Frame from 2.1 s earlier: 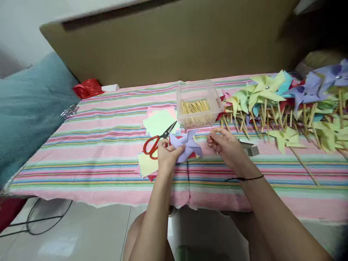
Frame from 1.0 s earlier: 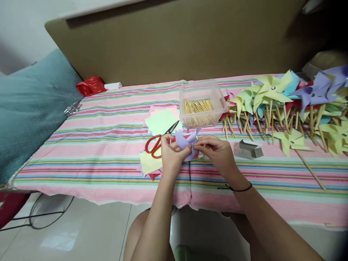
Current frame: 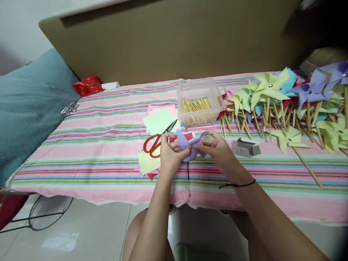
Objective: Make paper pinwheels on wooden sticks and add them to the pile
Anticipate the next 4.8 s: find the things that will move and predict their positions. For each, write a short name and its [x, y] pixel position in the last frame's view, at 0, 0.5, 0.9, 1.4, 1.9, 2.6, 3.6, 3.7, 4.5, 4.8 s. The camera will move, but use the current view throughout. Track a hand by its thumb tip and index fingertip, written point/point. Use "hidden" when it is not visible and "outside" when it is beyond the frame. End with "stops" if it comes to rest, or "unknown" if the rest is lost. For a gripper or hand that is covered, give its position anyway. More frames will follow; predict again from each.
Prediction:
right hand: [195, 145]/[204, 137] [194, 146]/[205, 135] [195, 146]/[206, 136] [195, 147]/[207, 135] [194, 149]/[204, 136] [194, 148]/[204, 132] [195, 147]/[202, 129] [194, 146]/[203, 129] [195, 148]/[203, 127] [196, 150]/[207, 125]

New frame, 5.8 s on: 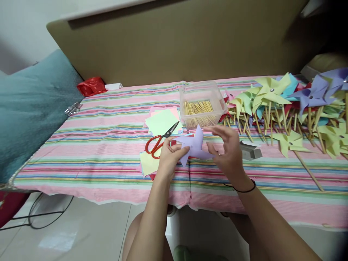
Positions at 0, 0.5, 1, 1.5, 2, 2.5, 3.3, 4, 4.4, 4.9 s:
purple paper pinwheel: [194, 146] [194, 146] [194, 148] [194, 148] [194, 147] [194, 147] [178, 139] [172, 138] [173, 138] [181, 140]
wooden stick: hidden hidden hidden hidden hidden hidden hidden hidden [195, 79] [204, 131]
left hand: [192, 147]/[179, 140] [195, 149]/[179, 141] [195, 149]/[178, 141] [194, 149]/[177, 141] [194, 149]/[178, 142] [194, 149]/[178, 142] [176, 140]/[164, 136] [169, 139]/[158, 135] [170, 139]/[158, 133] [179, 141]/[165, 136]
right hand: [209, 143]/[215, 128] [197, 147]/[204, 132] [197, 149]/[205, 134] [197, 149]/[205, 134] [195, 150]/[205, 132] [196, 149]/[205, 133] [204, 101]/[201, 99] [201, 112]/[202, 113] [197, 89]/[194, 88] [201, 134]/[199, 136]

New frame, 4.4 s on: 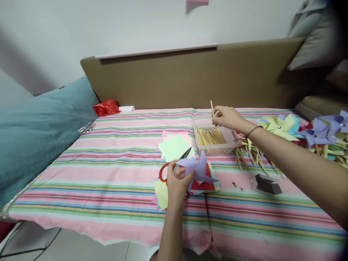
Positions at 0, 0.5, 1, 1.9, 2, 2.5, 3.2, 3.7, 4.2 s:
purple paper pinwheel: [196, 169] [205, 171] [210, 170] stops
wooden stick: [213, 112] [230, 165] [229, 183] [224, 187] [223, 187] [225, 184] [221, 184] stops
left hand: [195, 170]/[180, 162] [205, 173]/[187, 165] [212, 174]/[193, 167] [213, 175]/[196, 163] [214, 175]/[197, 163] [216, 176]/[199, 166] [210, 173]/[189, 169] stops
right hand: [214, 121]/[211, 119] [229, 169]/[224, 169] [227, 184]/[226, 185] [225, 189]/[222, 187] [225, 188]/[221, 186] [227, 187]/[223, 184] [220, 186]/[218, 187] stops

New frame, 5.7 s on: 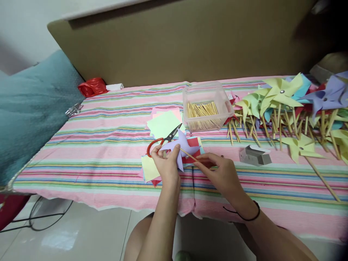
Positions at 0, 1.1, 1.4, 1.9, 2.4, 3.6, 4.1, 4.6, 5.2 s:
purple paper pinwheel: [180, 147] [188, 132] [185, 130] [188, 129] [188, 128] outside outside outside outside
wooden stick: [193, 158] [200, 152] [195, 155] [197, 151] [197, 148] outside outside outside outside
small metal thumbtack: hidden [189, 132] [186, 130] [189, 129] [189, 128] outside hidden hidden hidden
left hand: [178, 144]/[161, 146] [204, 151]/[200, 148] [196, 148]/[196, 148] [187, 144]/[187, 148] [196, 147]/[193, 147] [196, 139]/[191, 137] [194, 137]/[188, 135] [179, 137]/[176, 135] [188, 156]/[183, 147]
right hand: [195, 163]/[195, 161] [200, 155]/[197, 160] [196, 157]/[193, 161] [200, 156]/[198, 159] [200, 157]/[199, 159] outside unknown

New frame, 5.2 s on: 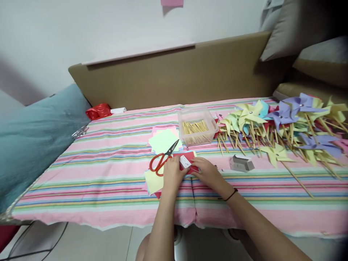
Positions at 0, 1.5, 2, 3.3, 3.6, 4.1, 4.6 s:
red paper square: [186, 161] [206, 146] [211, 160] [195, 162] stops
left hand: [188, 167]/[183, 159] [195, 165]/[183, 152] [182, 150]/[199, 153] [197, 160]/[193, 159] [196, 160]/[190, 156] stops
right hand: [191, 172]/[188, 167] [213, 153]/[216, 152] [214, 157]/[210, 159] [210, 161]/[202, 160] [210, 160]/[204, 154] [209, 161]/[200, 154] [207, 167]/[203, 166]

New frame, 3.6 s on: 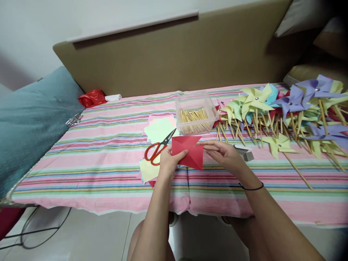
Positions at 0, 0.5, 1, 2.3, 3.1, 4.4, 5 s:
red paper square: [188, 152] [187, 151] [187, 151] [193, 149] [196, 164] stops
left hand: [190, 150]/[185, 145] [189, 149]/[184, 143] [189, 149]/[185, 144] [194, 148]/[188, 144] [192, 152]/[187, 147] [198, 159]/[195, 154] [198, 163]/[191, 153]
right hand: [205, 151]/[199, 144] [204, 151]/[195, 144] [201, 157]/[198, 157] [198, 148]/[208, 139] [197, 160]/[200, 144] stops

